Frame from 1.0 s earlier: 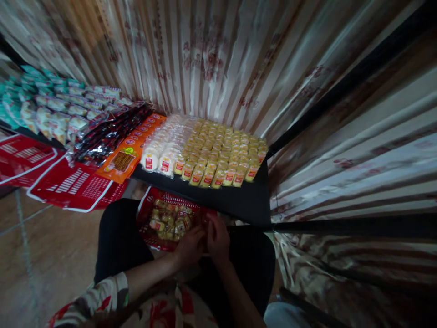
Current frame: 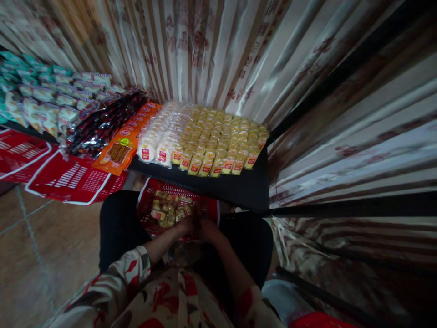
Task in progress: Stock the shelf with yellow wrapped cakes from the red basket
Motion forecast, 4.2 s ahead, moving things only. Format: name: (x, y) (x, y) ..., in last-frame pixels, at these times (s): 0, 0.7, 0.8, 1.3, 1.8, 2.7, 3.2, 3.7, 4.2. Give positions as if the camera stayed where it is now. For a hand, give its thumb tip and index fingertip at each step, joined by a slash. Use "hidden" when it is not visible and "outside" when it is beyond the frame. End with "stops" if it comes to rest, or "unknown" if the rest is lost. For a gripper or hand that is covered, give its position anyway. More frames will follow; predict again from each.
yellow wrapped cake: hidden (211, 215) (214, 212) (230, 197) (266, 173) (275, 146) (270, 145) (270, 144) (265, 145)
right hand: (198, 228)/(194, 226) (220, 210)/(214, 208) (224, 209)/(218, 207) (238, 205)/(235, 196) (260, 180)/(269, 171) (271, 154)/(276, 148) (267, 154)/(267, 149) stops

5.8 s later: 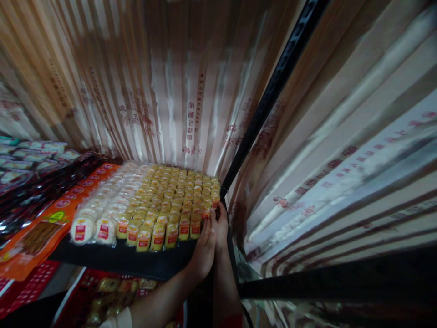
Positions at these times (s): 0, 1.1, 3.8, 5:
left hand: (214, 229)/(213, 220) (213, 227)/(214, 217) (138, 307)/(148, 294) (146, 321)/(151, 296)

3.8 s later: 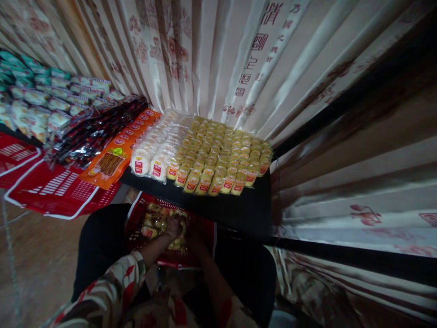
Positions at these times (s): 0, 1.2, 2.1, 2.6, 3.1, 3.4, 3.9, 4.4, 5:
yellow wrapped cake: hidden (208, 227) (263, 188) (266, 175) (264, 172) stops
left hand: (179, 227)/(185, 222) (204, 241)/(201, 226) (260, 195)/(265, 184) (274, 189)/(274, 184) (270, 187)/(269, 181) (267, 189)/(271, 183) (264, 190)/(265, 184) (264, 192)/(272, 189) (263, 195)/(272, 192)

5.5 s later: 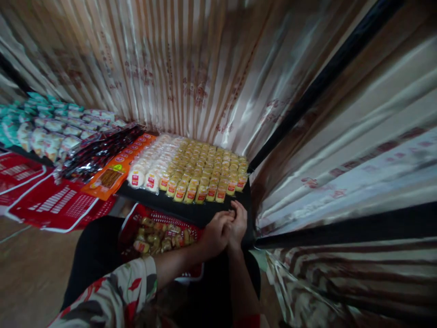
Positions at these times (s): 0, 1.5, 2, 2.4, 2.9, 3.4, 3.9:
yellow wrapped cake: hidden hidden (167, 243) (175, 240) (194, 244) (208, 230) (234, 209)
right hand: (232, 213)/(230, 203) (170, 256)/(165, 244) (169, 253)/(169, 237) (180, 246)/(179, 236) (204, 244)/(201, 235) (219, 223)/(217, 219) (233, 213)/(238, 204)

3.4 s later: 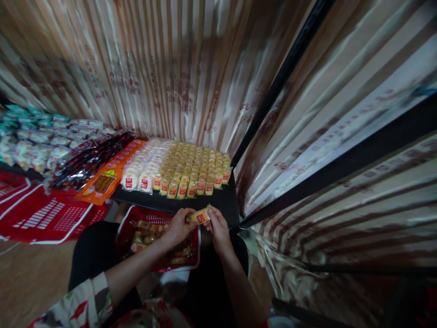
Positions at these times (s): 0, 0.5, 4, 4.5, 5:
yellow wrapped cake: (200, 217) (220, 198) (234, 165) stops
left hand: (193, 223)/(195, 214) (215, 204)/(214, 197) (236, 182)/(240, 178) (190, 201)/(192, 192) (188, 201)/(187, 189)
right hand: (209, 210)/(207, 208) (221, 201)/(225, 194) unknown

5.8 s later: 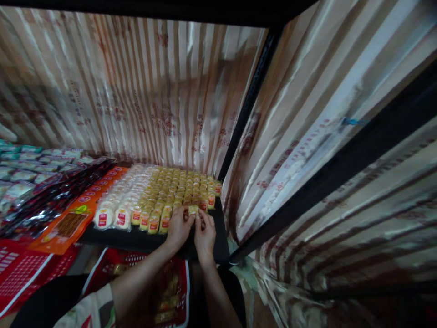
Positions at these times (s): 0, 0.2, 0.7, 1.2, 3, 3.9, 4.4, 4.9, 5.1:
yellow wrapped cake: (193, 210) (204, 205) (220, 185) (221, 188) (218, 193) stops
yellow wrapped cake: (175, 214) (175, 214) (175, 214) (175, 214) (175, 214) (152, 222) (167, 221) (188, 217) (197, 207)
left hand: (192, 215)/(191, 210) (202, 207)/(202, 197) (220, 186)/(220, 179) (222, 189)/(222, 186) (190, 235)/(198, 227) (159, 242)/(164, 227) (164, 234)/(161, 222) (187, 223)/(186, 215) (196, 212)/(195, 205)
right hand: (200, 217)/(198, 210) (211, 215)/(211, 204) (209, 213)/(214, 202) (209, 213)/(213, 203) (212, 212)/(211, 203) (168, 225)/(170, 217) (173, 228)/(173, 220) (193, 227)/(192, 219) (208, 222)/(209, 212)

